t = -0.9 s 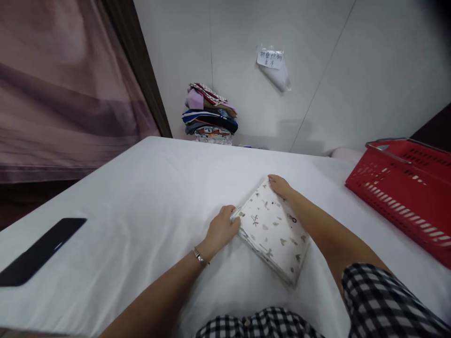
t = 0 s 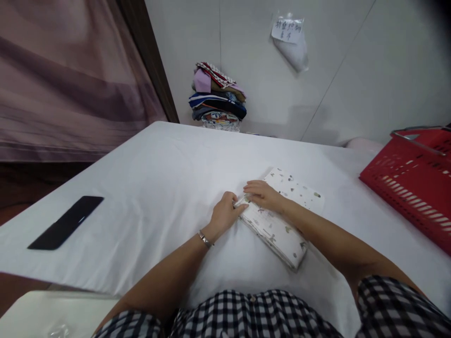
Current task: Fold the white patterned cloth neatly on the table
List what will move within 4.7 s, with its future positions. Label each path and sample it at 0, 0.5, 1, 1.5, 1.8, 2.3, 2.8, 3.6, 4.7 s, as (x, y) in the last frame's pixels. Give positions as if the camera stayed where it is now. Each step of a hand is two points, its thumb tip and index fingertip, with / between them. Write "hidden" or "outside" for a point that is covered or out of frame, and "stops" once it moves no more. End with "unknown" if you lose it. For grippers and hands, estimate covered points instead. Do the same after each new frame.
left hand: (245, 205)/(237, 203) (238, 209)/(238, 205) (239, 205)/(238, 207) stops
right hand: (249, 197)/(243, 193) (245, 204)/(241, 205) (249, 203)/(244, 205) (243, 200)/(240, 203) (241, 203)/(238, 202) (241, 201)/(238, 200) (250, 191)/(251, 181) (308, 182)/(304, 181) (273, 185)/(273, 176)

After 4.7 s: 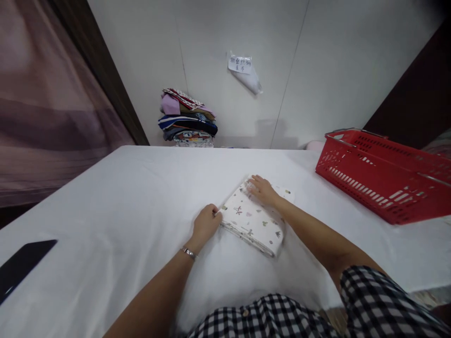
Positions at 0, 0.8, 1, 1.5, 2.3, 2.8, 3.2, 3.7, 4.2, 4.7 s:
left hand: (217, 214)/(218, 216) (218, 214)/(219, 215) (219, 215)/(219, 216) (223, 210)/(223, 205) (247, 214)/(241, 202) stops
right hand: (249, 190)/(248, 182) (242, 227)/(237, 216) (250, 239)/(246, 222) (255, 249)/(249, 231) (279, 200)/(280, 192) (289, 188)/(293, 186) (287, 189)/(292, 185) (281, 186)/(282, 180) (259, 189)/(260, 182) (246, 188)/(247, 180)

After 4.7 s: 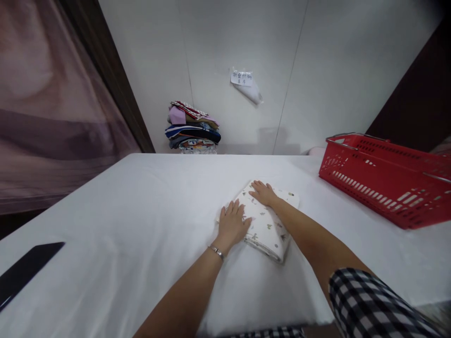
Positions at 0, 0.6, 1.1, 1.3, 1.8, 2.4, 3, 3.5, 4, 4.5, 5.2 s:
white patterned cloth: (264, 215) (264, 213) (265, 214) (264, 213) (269, 209) (276, 207) stops
right hand: (250, 192)/(251, 184) (256, 201)/(257, 190) (295, 215)/(299, 207) (293, 209)/(292, 209) (290, 197)/(295, 190) (303, 219)/(302, 211) (302, 237)/(296, 230) (294, 236)/(286, 230) (285, 237)/(278, 230) (256, 236)/(253, 231) (253, 229)/(249, 230)

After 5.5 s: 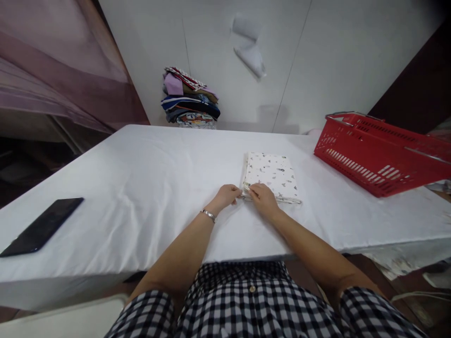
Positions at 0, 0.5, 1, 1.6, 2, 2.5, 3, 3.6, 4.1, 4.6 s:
left hand: (241, 192)/(240, 196) (241, 194)/(241, 195) (243, 194)/(241, 195) (243, 193)/(242, 194) (244, 194)/(242, 195) (245, 196)/(241, 202) (246, 191)/(242, 192) (244, 189)/(242, 183) (249, 195)/(245, 198) (249, 194)/(245, 189)
right hand: (249, 190)/(246, 192) (246, 196)/(245, 194) (249, 190)/(248, 193) (246, 194)/(245, 192) (249, 189)/(249, 191) (253, 185)/(253, 188) (253, 187)/(253, 188) (251, 192)/(251, 189) (257, 186)/(255, 184) (254, 189)/(253, 188)

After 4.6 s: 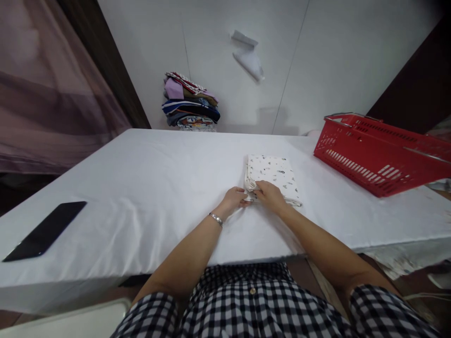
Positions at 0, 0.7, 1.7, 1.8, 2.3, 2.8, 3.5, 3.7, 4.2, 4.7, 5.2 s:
left hand: (250, 196)/(245, 191) (245, 192)/(243, 183) (249, 191)/(246, 190) (247, 186)/(247, 188) (251, 190)/(242, 188) (250, 188)/(247, 190) (250, 195)/(244, 190) stops
right hand: (255, 191)/(253, 190) (255, 196)/(253, 189) (256, 195)/(252, 187) (255, 196)/(251, 188) (263, 202)/(259, 193) (290, 205)/(291, 193) (300, 205)/(294, 195) (285, 198)/(282, 183) (264, 191)/(262, 181) (247, 176)/(248, 169) (245, 168)/(246, 161)

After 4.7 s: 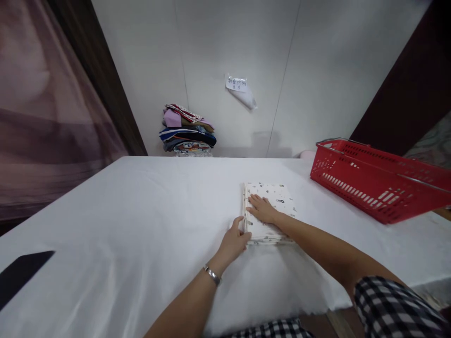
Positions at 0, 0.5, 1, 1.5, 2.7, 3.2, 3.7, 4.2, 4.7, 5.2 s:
white patterned cloth: (269, 212) (268, 211) (268, 213) (271, 211) (261, 221) (249, 209) (237, 200) stops
left hand: (249, 234)/(245, 220) (249, 234)/(251, 225) (249, 234)/(251, 226) (248, 234)/(250, 225) (242, 203)/(234, 207) (226, 192)/(223, 198) (212, 198)/(211, 201) (213, 202)/(214, 202) stops
right hand: (247, 207)/(247, 197) (244, 197)/(244, 189) (253, 195)/(253, 188) (291, 208)/(295, 200) (277, 204)/(285, 196) (264, 192)/(270, 179) (249, 189)/(246, 187) (217, 199)/(220, 203) stops

